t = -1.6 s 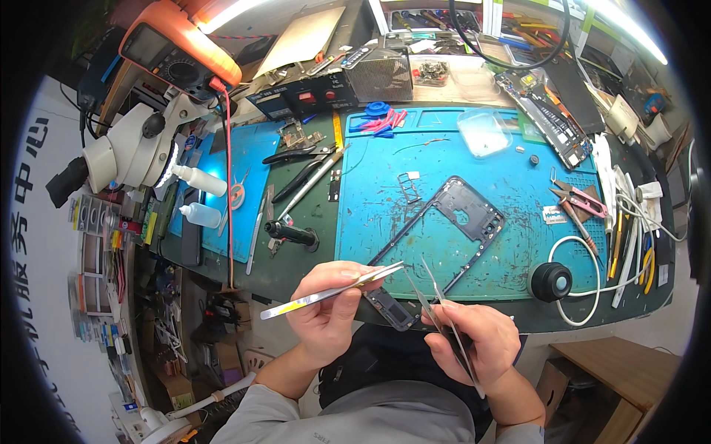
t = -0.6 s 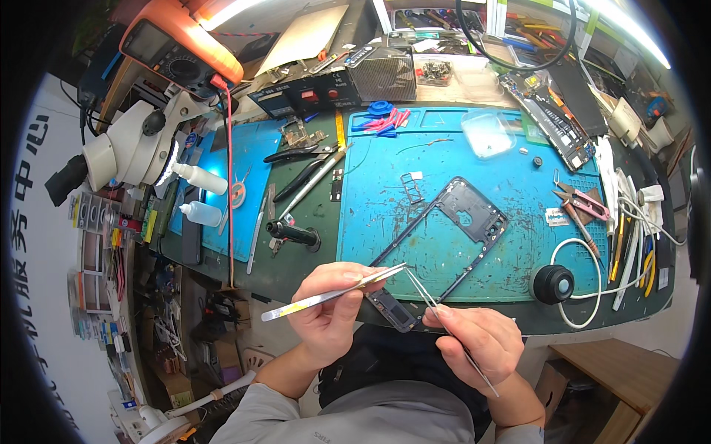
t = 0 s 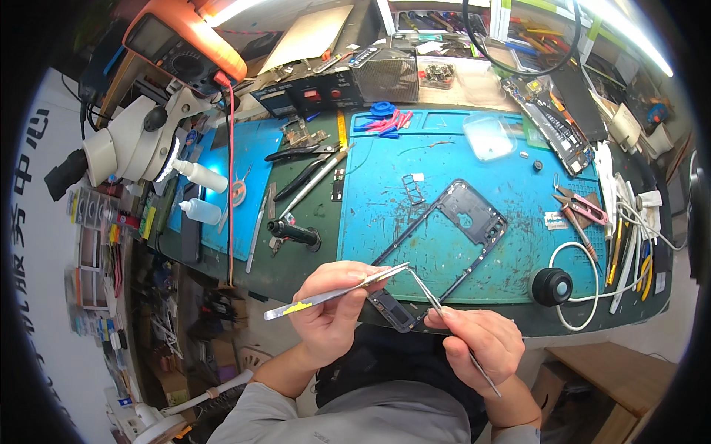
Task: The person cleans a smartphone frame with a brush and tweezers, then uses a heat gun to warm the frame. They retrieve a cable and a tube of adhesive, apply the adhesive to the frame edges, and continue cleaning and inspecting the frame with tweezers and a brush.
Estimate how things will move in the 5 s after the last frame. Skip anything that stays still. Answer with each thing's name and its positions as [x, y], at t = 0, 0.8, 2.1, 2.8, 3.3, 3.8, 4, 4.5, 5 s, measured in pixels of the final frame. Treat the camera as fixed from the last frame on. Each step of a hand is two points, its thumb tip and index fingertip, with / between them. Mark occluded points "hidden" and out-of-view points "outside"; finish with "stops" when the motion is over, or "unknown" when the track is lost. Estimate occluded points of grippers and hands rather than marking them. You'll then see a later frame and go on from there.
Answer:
dark blue smartphone frame: [434, 253] [434, 253] [442, 251] [448, 271] [448, 273] [452, 273] [455, 274] [454, 275] [449, 274]
tweezers with yellow label: [337, 291] [371, 305] [383, 303] [397, 328] [395, 338] stops
plain steel tweezers: [455, 332] [531, 331] [515, 327] stops
left hand: [359, 295]/[359, 276] [377, 294]/[387, 297] [407, 314]/[384, 312] [404, 316]/[383, 335] [385, 318]/[384, 342] [397, 309]/[384, 343] [399, 307]/[385, 343] [396, 311]/[383, 345] [388, 322]/[388, 340]
right hand: [438, 340]/[444, 312] [536, 337]/[523, 301] [514, 320]/[504, 300] [511, 330]/[508, 310] [507, 332]/[507, 310] [510, 331]/[509, 308] [507, 335]/[510, 310] [505, 335]/[507, 313] [508, 327]/[505, 308]

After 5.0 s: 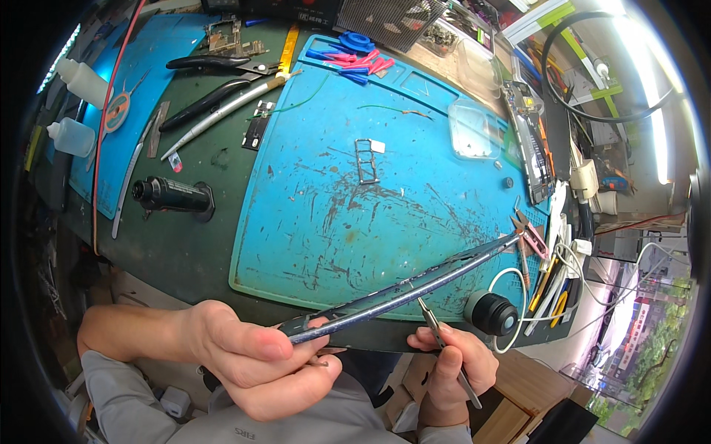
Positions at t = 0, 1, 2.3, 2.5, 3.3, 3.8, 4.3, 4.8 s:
dark blue smartphone frame: [400, 293] [375, 245] [403, 305] [403, 307] [399, 305] [387, 275] [397, 285] [379, 287]
tweezers with yellow label: [320, 357] [282, 325] [250, 285] [273, 250] [265, 249] stops
plain steel tweezers: [446, 347] [494, 320] [455, 319] [455, 319] [450, 310] [495, 395] [428, 344] [419, 338]
left hand: [305, 336]/[311, 365] [316, 310]/[293, 317] [239, 281]/[263, 264] [270, 263]/[293, 236] [284, 318]/[281, 291] [329, 345]/[338, 318] [355, 397]/[363, 357] [362, 408]/[367, 364]
right hand: [445, 350]/[438, 324] [440, 363]/[473, 257] [409, 288]/[428, 273] [411, 287]/[429, 270] [405, 288]/[422, 271] [466, 391]/[510, 329] [413, 323]/[427, 304] [411, 323]/[422, 304]

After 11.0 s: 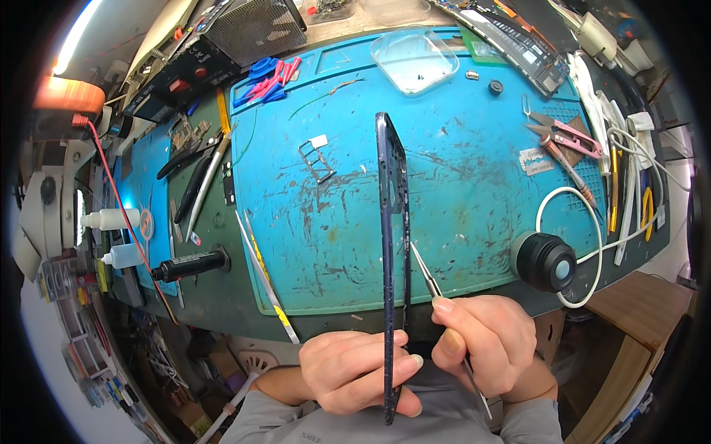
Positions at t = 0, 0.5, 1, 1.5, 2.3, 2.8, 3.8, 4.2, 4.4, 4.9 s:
dark blue smartphone frame: [397, 265] [396, 269] [395, 271] [396, 266] [396, 268] [396, 269] [390, 266] [382, 255] [364, 255] [357, 245]
plain steel tweezers: [453, 329] [458, 326] [458, 327] [454, 326] [451, 327] [450, 327] [467, 339] [658, 330] [662, 264] [631, 253]
left hand: [427, 403]/[413, 358] [425, 402]/[412, 359] [425, 404]/[410, 357] [426, 395]/[413, 350] [427, 397]/[415, 353] [426, 398]/[414, 354] [423, 393]/[405, 344] [399, 370]/[368, 313] [363, 351]/[346, 313] [360, 318]/[324, 294]
right hand: [443, 324]/[442, 299] [448, 324]/[449, 296] [447, 324]/[447, 296] [444, 314]/[443, 292] [437, 318]/[436, 293] [436, 316]/[435, 292] [446, 351]/[457, 316] [647, 306]/[662, 281] [651, 244]/[664, 226] [658, 224]/[658, 196]

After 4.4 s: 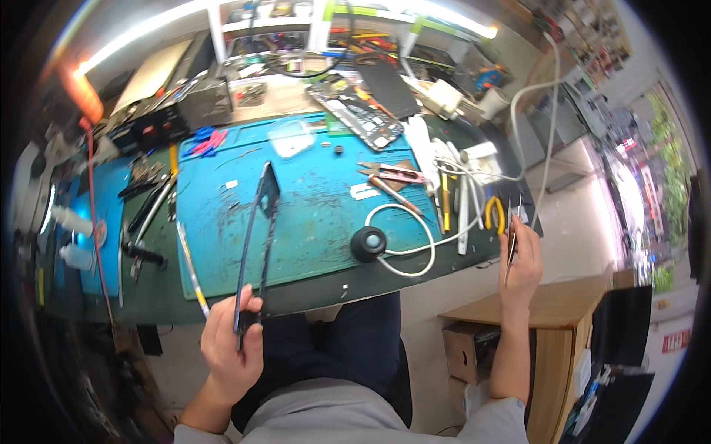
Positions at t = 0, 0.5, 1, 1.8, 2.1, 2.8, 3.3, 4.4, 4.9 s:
dark blue smartphone frame: [256, 249] [252, 243] [253, 234] [273, 219] [270, 212] [284, 217] [280, 216] hidden [285, 224]
plain steel tweezers: [513, 242] [473, 241] stops
double-edged razor blade: [364, 191] [364, 191] [364, 191] [383, 182] [370, 196] [322, 222] stops
left hand: [258, 320]/[245, 289] [256, 304]/[231, 271] [247, 295]/[222, 248] [241, 264]/[202, 196] [249, 269]/[220, 197] [247, 274]/[236, 224] [248, 271]/[231, 218] unknown
right hand: [507, 236]/[515, 218] [513, 220]/[504, 200] [480, 213]/[478, 202] [394, 186]/[397, 176] [380, 199]/[372, 193] [358, 226]/[334, 214] [356, 228]/[332, 213] [354, 229]/[332, 219] [355, 228]/[331, 220]

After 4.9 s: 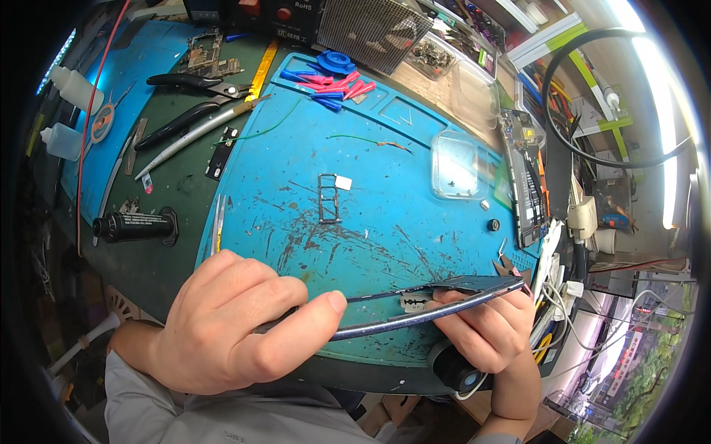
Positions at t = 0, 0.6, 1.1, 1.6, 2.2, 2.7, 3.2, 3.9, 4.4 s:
dark blue smartphone frame: [398, 309] [392, 287] [387, 267] [429, 297] [332, 415] [321, 400] [315, 409] [292, 425] [291, 426]
double-edged razor blade: [418, 302] [418, 301] hidden hidden [492, 312] stops
right hand: [449, 322]/[437, 305] [451, 324]/[436, 303] [490, 308]/[494, 306] [433, 373]/[482, 292] [390, 427]/[392, 422] [389, 403]/[382, 371] [383, 406]/[367, 374] [338, 406]/[311, 373] [339, 406]/[310, 377]

